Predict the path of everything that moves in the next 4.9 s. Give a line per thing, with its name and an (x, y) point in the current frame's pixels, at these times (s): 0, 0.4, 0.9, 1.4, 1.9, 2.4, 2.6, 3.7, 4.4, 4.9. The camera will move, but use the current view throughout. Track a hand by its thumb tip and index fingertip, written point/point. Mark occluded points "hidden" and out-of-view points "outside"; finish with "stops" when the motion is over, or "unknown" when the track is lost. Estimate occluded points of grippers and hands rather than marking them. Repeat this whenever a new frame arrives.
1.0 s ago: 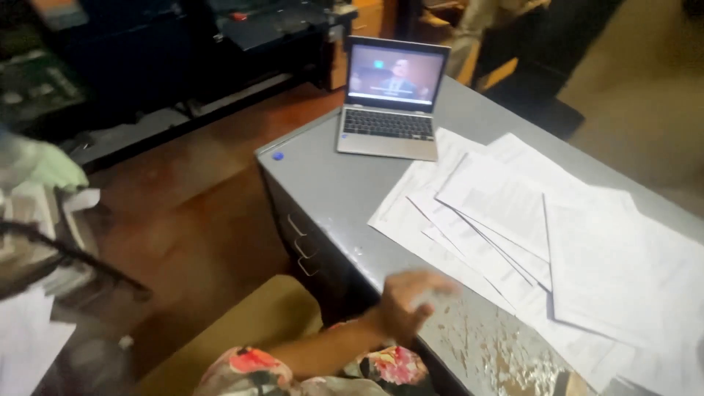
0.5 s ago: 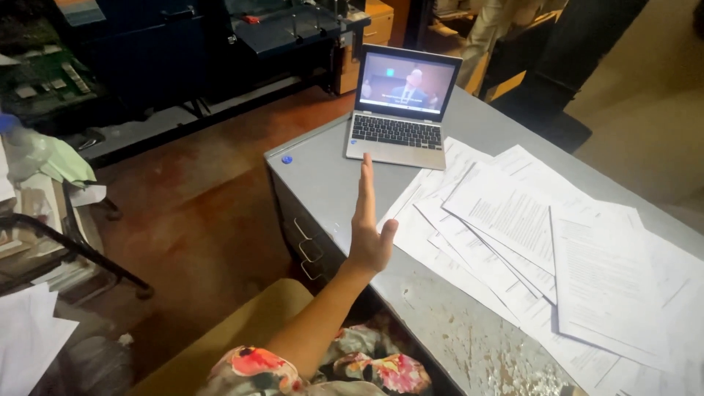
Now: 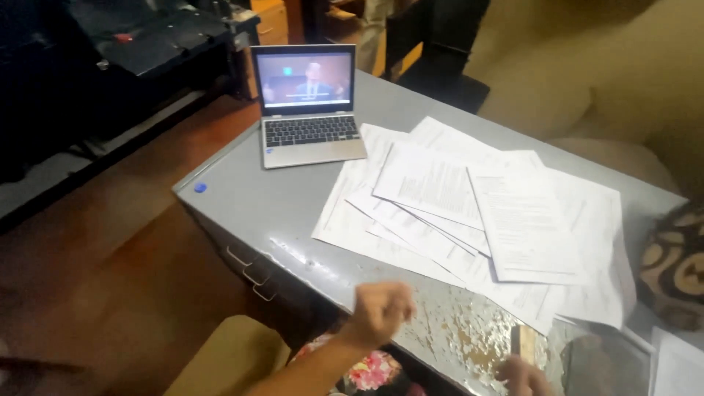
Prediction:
left hand: (399, 297)/(410, 315) (456, 359)/(428, 374) (456, 358)/(429, 379) (454, 365)/(429, 380) (443, 345)/(438, 370) (430, 329)/(420, 340) (420, 301)/(425, 273) (445, 319)/(428, 346) (427, 324)/(416, 343) (427, 314)/(417, 340)
right hand: (502, 364)/(489, 374) (499, 351)/(494, 354) outside/(687, 359) (480, 384)/(468, 368) (444, 336)/(430, 341) (449, 326)/(445, 310) (454, 313)/(502, 302) unknown

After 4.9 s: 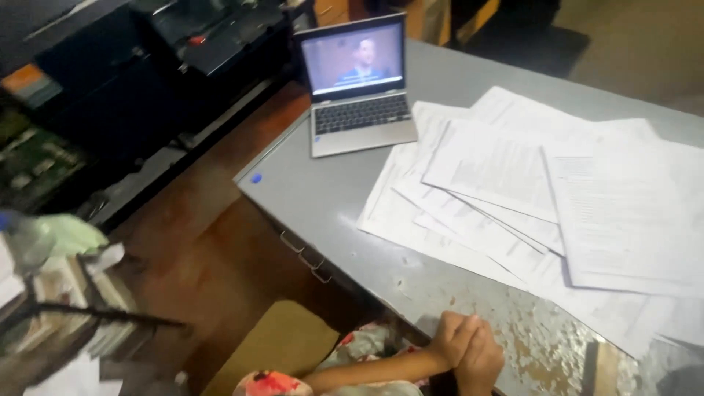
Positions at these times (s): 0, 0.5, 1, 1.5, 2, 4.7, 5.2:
left hand: (476, 317)/(462, 342) (477, 313)/(463, 339) (531, 241)/(534, 235) (683, 66)/outside (566, 245)/(526, 260) (476, 305)/(476, 338) (474, 305)/(477, 337)
right hand: (479, 331)/(472, 330) (480, 326)/(470, 321) (455, 325)/(457, 316) (453, 326)/(453, 314) (492, 346)/(495, 315) unknown

